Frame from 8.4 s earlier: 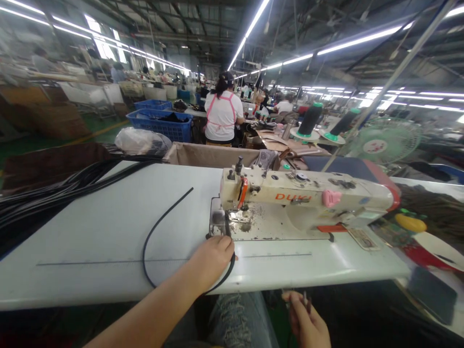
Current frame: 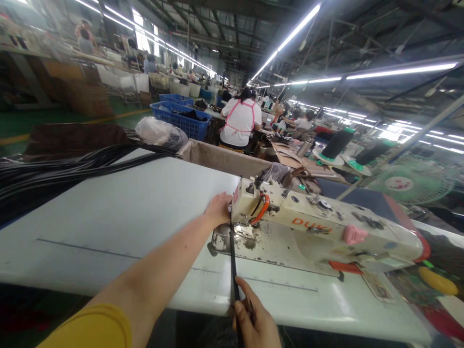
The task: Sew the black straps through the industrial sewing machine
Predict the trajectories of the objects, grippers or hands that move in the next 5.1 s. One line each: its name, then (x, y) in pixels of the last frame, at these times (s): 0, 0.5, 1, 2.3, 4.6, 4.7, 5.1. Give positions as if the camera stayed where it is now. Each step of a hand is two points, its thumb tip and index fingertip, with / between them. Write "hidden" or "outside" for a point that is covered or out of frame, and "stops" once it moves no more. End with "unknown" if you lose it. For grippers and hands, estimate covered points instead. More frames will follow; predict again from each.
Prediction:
black strap: hidden hidden (233, 184) (177, 202) hidden hidden hidden
black strap: (236, 290) (234, 286) (234, 281) (230, 235) hidden hidden (232, 242)
small thread snips: (248, 305) (245, 300) (245, 297) (204, 243) hidden hidden (226, 273)
right hand: (240, 297)/(237, 278) (236, 289)/(234, 274) (237, 289)/(236, 270) (205, 229)/(198, 248) unknown

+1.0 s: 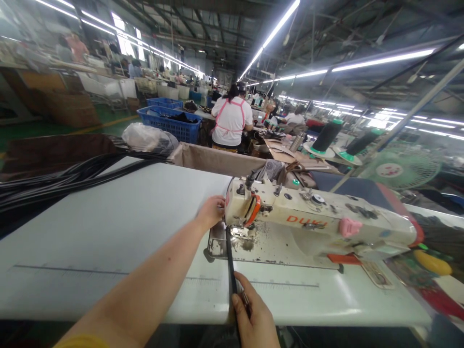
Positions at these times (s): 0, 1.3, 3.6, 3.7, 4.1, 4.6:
black strap: (226, 186) (166, 210) hidden hidden hidden hidden
black strap: (233, 285) (225, 239) hidden hidden (229, 245) (230, 260)
small thread snips: (245, 301) (198, 250) hidden hidden (225, 277) (243, 275)
left hand: (224, 210)/(227, 210) (175, 248)/(174, 249) outside outside (186, 245)/(194, 235) (216, 258)/(229, 247)
right hand: (237, 294)/(234, 273) (198, 236)/(192, 255) unknown

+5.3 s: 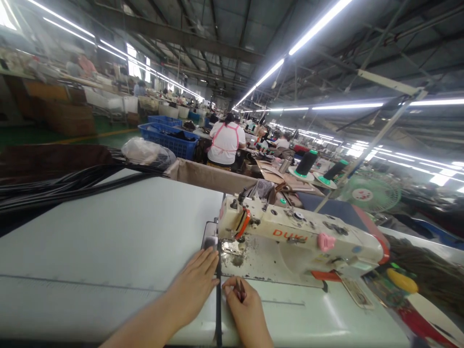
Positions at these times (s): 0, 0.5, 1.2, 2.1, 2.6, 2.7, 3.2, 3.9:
black strap: (219, 266) (220, 230) (220, 214) (222, 199) (213, 203) (212, 204) (206, 207) (197, 220)
small thread snips: (240, 290) (240, 291) (240, 292) (240, 294) (242, 300) stops
left hand: (215, 276)/(220, 257) (209, 274)/(219, 259) (207, 271)/(219, 256) (206, 262)/(219, 251) (218, 236)/(223, 235) (219, 235)/(223, 234) (213, 242)/(214, 242) (209, 257)/(212, 257)

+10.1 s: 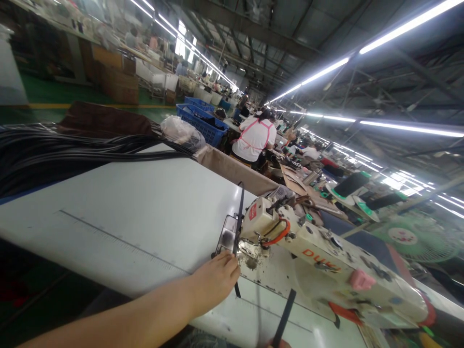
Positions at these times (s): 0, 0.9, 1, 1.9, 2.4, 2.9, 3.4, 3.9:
black strap: (239, 229) (242, 210) (244, 205) (250, 196) (248, 198) (245, 201) (226, 198) (205, 196)
black strap: hidden (254, 321) (253, 322) (231, 295) (230, 291) (232, 282) (238, 268) (238, 254)
small thread snips: hidden outside outside (239, 299) (236, 294) (238, 287) (235, 282) (217, 259)
left hand: (233, 276)/(239, 268) (227, 260)/(236, 260) (228, 257)/(236, 255) (238, 228)/(243, 215) (237, 225)/(245, 220) (235, 223)/(238, 223) (229, 212)/(222, 215) (205, 227)/(198, 226)

